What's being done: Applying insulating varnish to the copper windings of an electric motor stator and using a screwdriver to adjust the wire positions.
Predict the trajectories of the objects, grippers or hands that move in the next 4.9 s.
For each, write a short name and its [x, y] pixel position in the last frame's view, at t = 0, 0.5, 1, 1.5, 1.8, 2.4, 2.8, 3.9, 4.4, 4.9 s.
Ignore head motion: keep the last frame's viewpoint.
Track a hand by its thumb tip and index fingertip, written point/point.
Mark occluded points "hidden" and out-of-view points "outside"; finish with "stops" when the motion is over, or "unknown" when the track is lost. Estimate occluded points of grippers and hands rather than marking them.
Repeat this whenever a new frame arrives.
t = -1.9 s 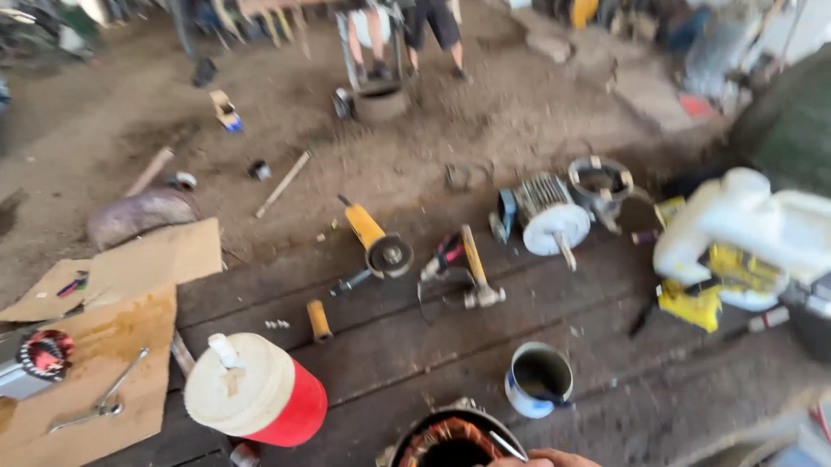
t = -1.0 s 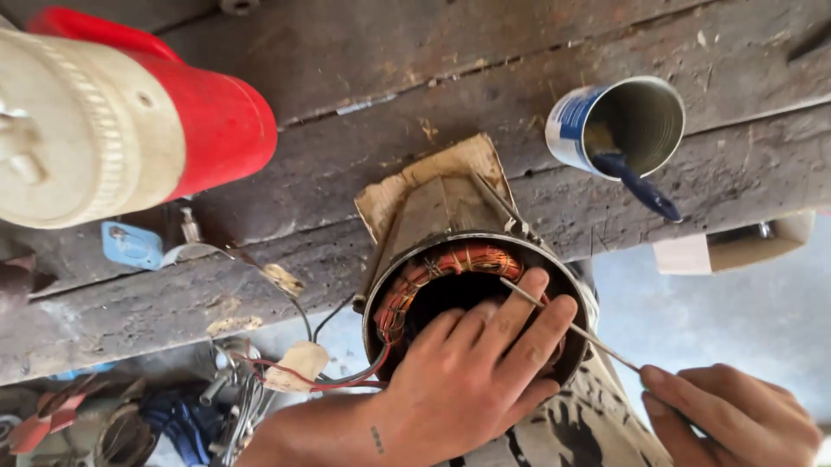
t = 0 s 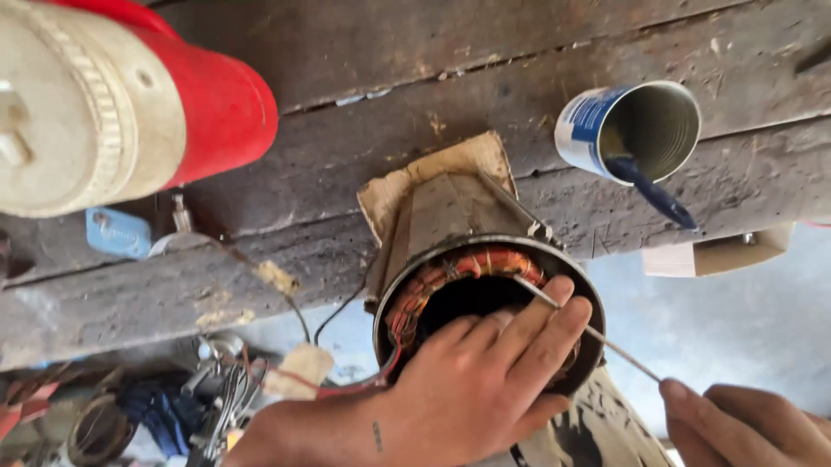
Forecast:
green-handled screwdriver: [647, 371] [637, 356] [642, 365] [642, 365] [645, 358] [663, 359] [673, 361] [697, 357] [740, 329] [773, 307]
left hand: [565, 396]/[583, 303] [561, 394]/[562, 299] [561, 398]/[559, 301] [558, 402]/[573, 299] [564, 398]/[568, 294] [561, 396]/[573, 291] [558, 399]/[575, 290] [561, 397]/[580, 293] [563, 390]/[575, 296] [562, 391]/[567, 289]
right hand: [689, 431]/[665, 408] [679, 401]/[665, 371] [684, 427]/[668, 382] [673, 435]/[670, 377] [682, 400]/[670, 347] [699, 405]/[684, 348] [719, 408]/[704, 350] [742, 417]/[736, 349] unknown

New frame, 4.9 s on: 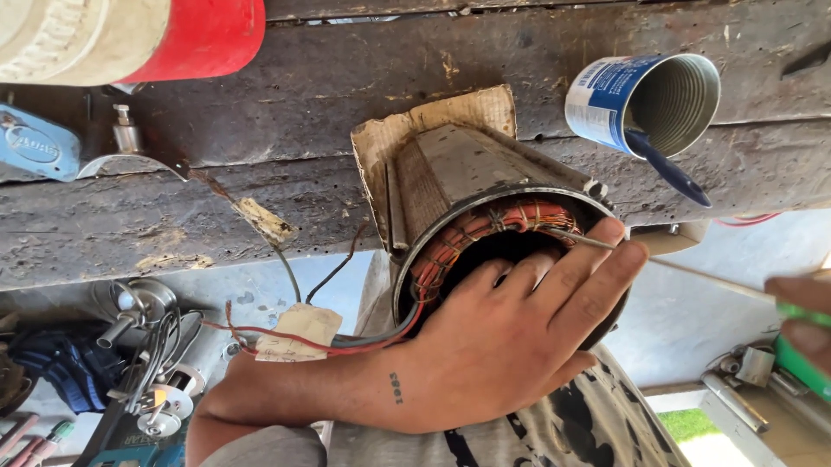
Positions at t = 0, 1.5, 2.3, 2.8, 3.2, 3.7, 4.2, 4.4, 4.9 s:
green-handled screwdriver: [743, 289] [707, 285] [716, 315] [600, 176] [622, 173] stops
blue-handled paintbrush: [651, 153] [651, 153] [651, 153] [651, 153] [660, 152] [780, 213] [729, 361] [676, 346] [773, 393]
left hand: [587, 354]/[635, 250] [583, 351]/[639, 250] [621, 381]/[659, 332] outside/[638, 455] outside outside/[597, 458] outside/[553, 442] outside/[562, 438] outside/[572, 443]
right hand: [788, 313]/[763, 264] [761, 330]/[745, 282] [737, 332]/[725, 299] [618, 210]/[658, 183] [673, 157]/[676, 152] outside [717, 381]/[753, 356] [692, 366]/[744, 360] [811, 409]/outside

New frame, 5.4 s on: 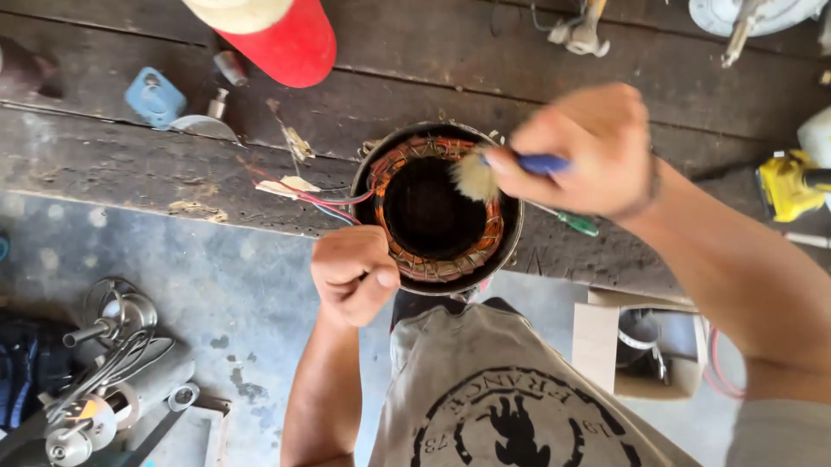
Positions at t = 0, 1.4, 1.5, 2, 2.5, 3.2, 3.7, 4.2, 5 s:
green-handled screwdriver: [558, 214] [558, 214] [558, 214] [558, 214] [558, 214] [558, 214] [558, 214] [558, 214] [581, 253]
blue-handled paintbrush: [509, 166] [481, 177] [459, 173] [499, 165] [524, 156] [595, 230] [615, 166] [604, 132] [604, 132]
left hand: [397, 268]/[390, 283] [401, 272]/[378, 270] [403, 275]/[378, 270] [415, 279]/[382, 275] [422, 278]/[394, 276] [440, 263]/[416, 272] [452, 223]/[446, 239] [448, 213]/[447, 223] [528, 235]/[531, 183]
right hand: [489, 160]/[524, 158] [456, 180]/[480, 196] [448, 181]/[461, 184] [481, 154]/[513, 160] [507, 138]/[541, 154] [614, 245]/[631, 257] [634, 160]/[645, 160] [571, 229]/[585, 207] [628, 310]/[635, 290]

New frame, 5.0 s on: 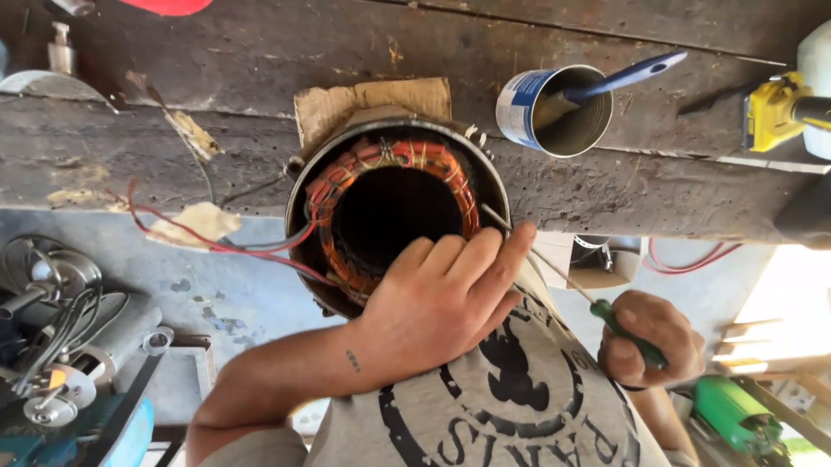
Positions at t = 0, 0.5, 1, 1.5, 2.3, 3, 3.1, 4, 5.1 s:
green-handled screwdriver: [580, 291] [575, 280] [580, 276] [580, 285] [575, 285] [587, 283] [581, 290] outside [291, 373]
blue-handled paintbrush: [597, 88] [597, 88] [597, 88] [597, 88] [597, 88] [597, 88] [597, 88] [580, 166] [474, 326]
left hand: [523, 287]/[529, 229] [525, 282]/[522, 216] [521, 279]/[522, 213] [523, 276]/[520, 211] [522, 277]/[519, 211] [518, 274]/[525, 220] [513, 262]/[533, 234] [310, 444]/[326, 397] [296, 351]/[314, 353]
right hand: [623, 340]/[631, 315] [624, 331]/[620, 301] [633, 314]/[627, 297] [621, 331]/[631, 314] [616, 340]/[629, 319] [648, 342]/[644, 312] [642, 365]/[630, 321] [579, 170]/[578, 171] [411, 376]/[425, 393]

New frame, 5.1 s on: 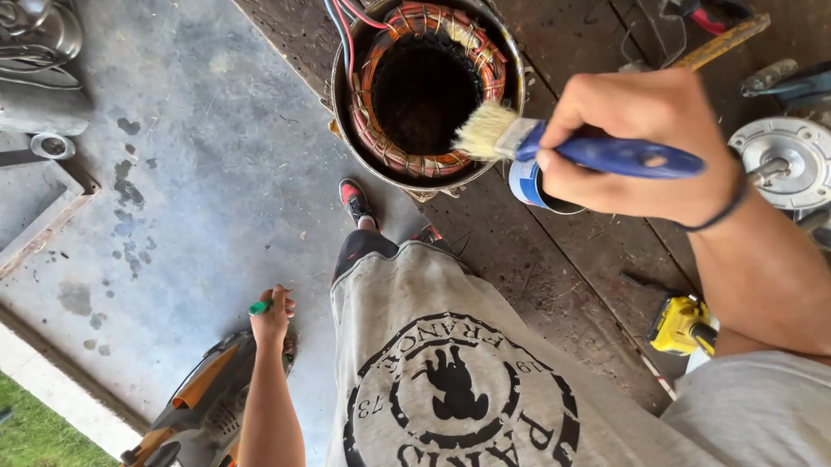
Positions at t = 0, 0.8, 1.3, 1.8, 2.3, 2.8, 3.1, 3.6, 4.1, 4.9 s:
green-handled screwdriver: [266, 304] [288, 310] [294, 291] [294, 288] [310, 270] [520, 286] [586, 230] [614, 227] [617, 225] [610, 202]
blue-handled paintbrush: [565, 147] [578, 133] [527, 139] [551, 126] [659, 152] [619, 98] stops
left hand: [278, 285]/[290, 296] [301, 294]/[308, 304] [306, 274]/[313, 284] [307, 273]/[314, 285] [322, 258]/[322, 255] [553, 269]/[523, 261] [630, 226]/[578, 207] [632, 206]/[617, 185] [637, 193]/[618, 180] [614, 169]/[619, 165]
right hand: [545, 133]/[555, 140] [561, 128]/[579, 139] [500, 139]/[518, 147] [520, 136]/[533, 145] [665, 147]/[679, 157] [624, 222]/[658, 195] [535, 324]/[591, 272] [629, 275]/[650, 260] [641, 284]/[655, 253] [627, 263]/[647, 230]

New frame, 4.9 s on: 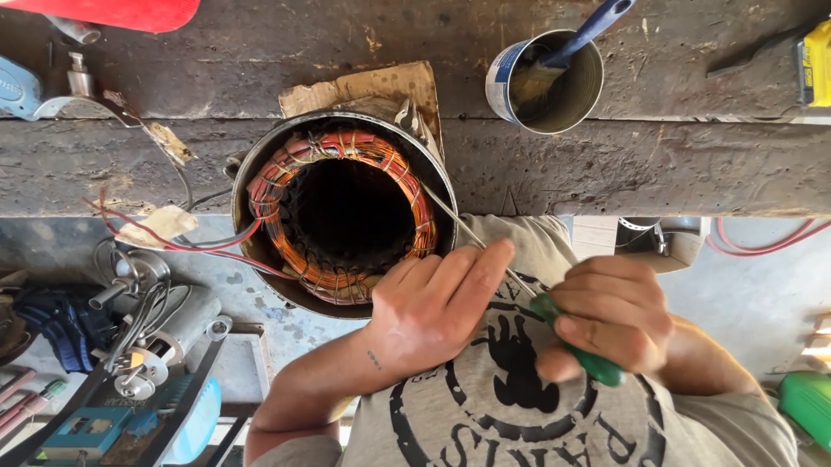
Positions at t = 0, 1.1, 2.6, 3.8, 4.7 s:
green-handled screwdriver: [522, 285] [533, 295] [524, 332] [312, 331] [290, 324]
left hand: [497, 258]/[507, 244] [527, 300]/[504, 240] [455, 324]/[453, 308] [258, 328]/[251, 289] [192, 287]/[226, 266]
right hand: [550, 381]/[576, 324] [556, 368]/[579, 334] [595, 379]/[588, 349] [318, 385]/[340, 371] [298, 382]/[301, 360]

